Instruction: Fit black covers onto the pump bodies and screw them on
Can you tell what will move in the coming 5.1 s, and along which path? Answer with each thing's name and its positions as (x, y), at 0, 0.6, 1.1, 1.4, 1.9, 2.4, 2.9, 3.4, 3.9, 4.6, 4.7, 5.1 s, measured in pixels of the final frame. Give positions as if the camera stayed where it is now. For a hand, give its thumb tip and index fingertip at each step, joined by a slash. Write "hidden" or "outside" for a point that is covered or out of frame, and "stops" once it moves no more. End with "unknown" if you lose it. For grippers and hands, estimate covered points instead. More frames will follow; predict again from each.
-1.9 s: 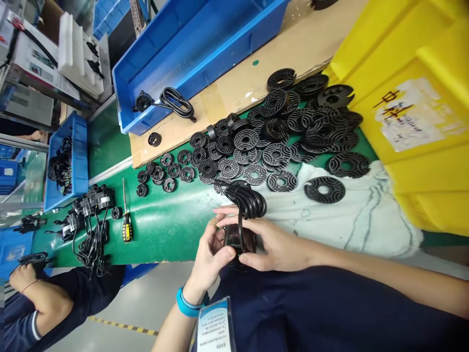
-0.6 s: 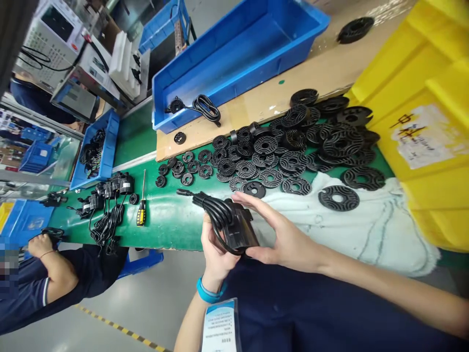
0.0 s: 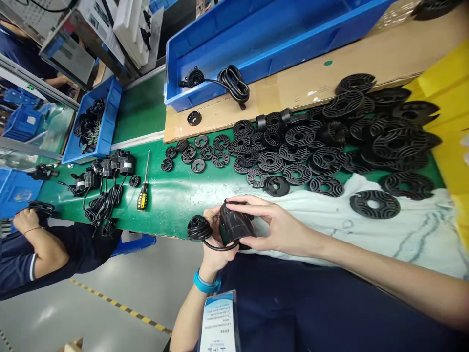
black pump with cord: (234, 225) (234, 210) (239, 208) (238, 222) (234, 227) (229, 237) (235, 212) (234, 218) (254, 222) (244, 222) stops
yellow and black screwdriver: (144, 191) (144, 191) (144, 191) (144, 191) (144, 191) (144, 191) (144, 186) (134, 213) (223, 211) (116, 272) (184, 235) (199, 252)
right hand: (242, 238)/(224, 208) (228, 231)/(221, 191) (226, 222)/(227, 204) (227, 239)/(222, 213) (229, 249)/(218, 220) (232, 253)/(220, 227) (229, 230)/(223, 203) (227, 234)/(222, 205) (230, 238)/(223, 208) (232, 238)/(224, 205) (232, 238)/(223, 205) (231, 234)/(224, 204)

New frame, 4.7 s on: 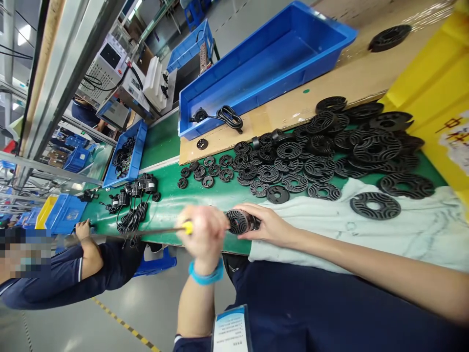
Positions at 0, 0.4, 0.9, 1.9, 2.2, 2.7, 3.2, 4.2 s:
black pump with cord: (241, 222) (242, 221) (241, 218) (241, 220) (238, 211) (191, 110) (214, 112) (212, 109)
yellow and black screwdriver: (193, 228) (204, 241) (194, 204) (170, 207) (173, 222) stops
left hand: (197, 205)/(199, 231) (205, 222)/(208, 250) (200, 179)/(200, 206) (179, 210)/(175, 204) (209, 222)/(218, 207) (182, 131)/(181, 126) (197, 139)/(198, 136) (126, 192)/(131, 192)
right hand: (237, 239)/(230, 213) (236, 236)/(230, 212) (236, 234)/(232, 211) (236, 237)/(229, 212) (236, 223)/(232, 214) (200, 123)/(189, 107) (213, 114)/(205, 113) (137, 197)/(134, 190)

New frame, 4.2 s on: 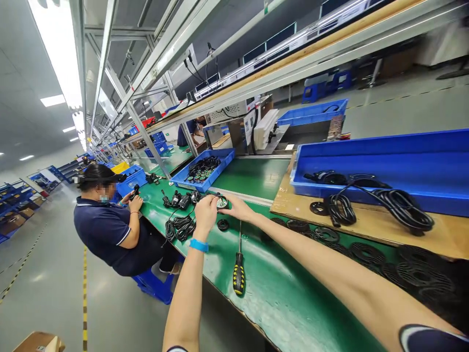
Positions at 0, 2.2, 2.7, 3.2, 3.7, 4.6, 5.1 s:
black pump with cord: (221, 202) hidden outside hidden hidden hidden hidden
right hand: (216, 207)/(215, 199) outside unknown

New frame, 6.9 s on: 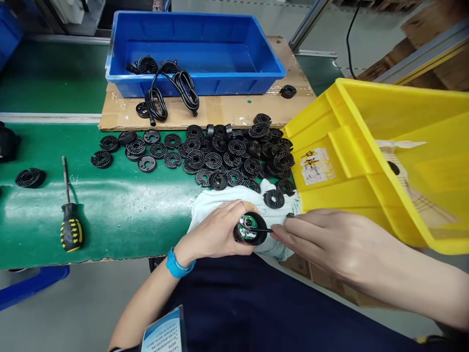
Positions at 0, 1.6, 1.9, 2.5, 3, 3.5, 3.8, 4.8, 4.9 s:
black pump with cord: (251, 230) (251, 232) (248, 231) (241, 228) (244, 228) (243, 228) (241, 228) (249, 235) (249, 235)
round black patterned cover: (192, 145) (192, 145) (192, 145) (192, 145) (191, 145) (167, 208) (167, 211) (253, 230) (252, 230)
left hand: (255, 245)/(259, 221) (256, 244)/(255, 219) (258, 244)/(255, 217) (260, 255)/(244, 189) (194, 166)/(208, 159) (178, 212)/(167, 193) (166, 218)/(175, 199) (254, 244)/(265, 211) (251, 244)/(262, 211)

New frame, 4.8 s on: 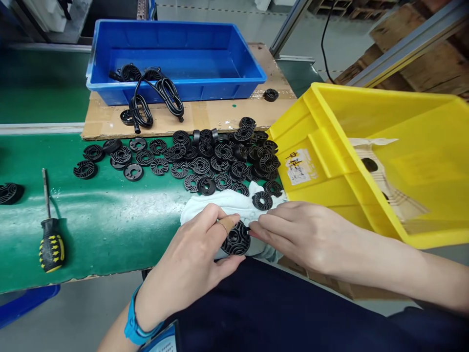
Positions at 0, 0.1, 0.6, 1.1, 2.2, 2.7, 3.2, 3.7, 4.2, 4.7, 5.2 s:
black pump with cord: (233, 242) (234, 242) (234, 243) (235, 243) (233, 241) (229, 235) (235, 242) (234, 245) (230, 241) (234, 242) (243, 238)
left hand: (238, 251)/(247, 218) (236, 252)/(245, 218) (238, 255)/(244, 222) (250, 260)/(242, 217) (247, 245)/(251, 218) (227, 260)/(218, 196) (250, 248)/(252, 220) (251, 247)/(247, 221) (248, 245)/(241, 219) (249, 245)/(237, 218) (258, 246)/(241, 217)
right hand: (261, 227)/(266, 240) (260, 227)/(265, 238) (263, 232)/(262, 238) (262, 232)/(265, 239) (256, 231)/(261, 237) (257, 231)/(254, 232) (260, 236)/(264, 241) (261, 234)/(266, 245) (259, 237)/(264, 245) (260, 238)/(249, 232) (277, 247)/(260, 233)

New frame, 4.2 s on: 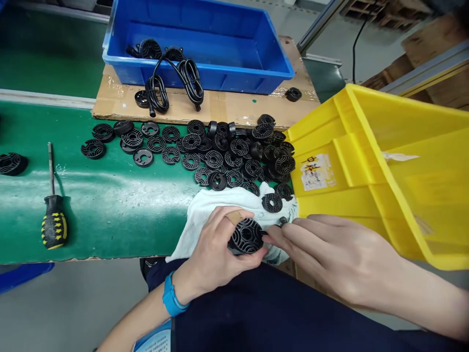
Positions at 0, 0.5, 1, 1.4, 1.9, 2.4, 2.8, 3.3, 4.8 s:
yellow and black screwdriver: (54, 214) (54, 214) (54, 214) (54, 214) (54, 214) (54, 214) (54, 214) (54, 214) (117, 215)
black pump with cord: (245, 239) (250, 240) (263, 237) (260, 234) (262, 233) (266, 235) (261, 235) (245, 237) (264, 237)
round black patterned cover: (246, 236) (249, 238) (257, 235) (261, 232) (262, 231) (266, 233) (253, 231) (249, 234) (265, 234)
left hand: (263, 244)/(261, 217) (263, 245)/(256, 216) (275, 248)/(259, 215) (260, 232)/(257, 216) (260, 230)/(255, 212) (264, 241)/(257, 215) (265, 239)/(258, 207) (166, 212)/(143, 184) (124, 218)/(102, 199)
right hand: (283, 238)/(281, 247) (280, 239)/(269, 232) (301, 250)/(282, 234) (280, 272)/(258, 242) (274, 269)/(259, 245) (287, 261)/(272, 235) (302, 241)/(287, 237) (277, 243)/(279, 242) (297, 240)/(287, 238)

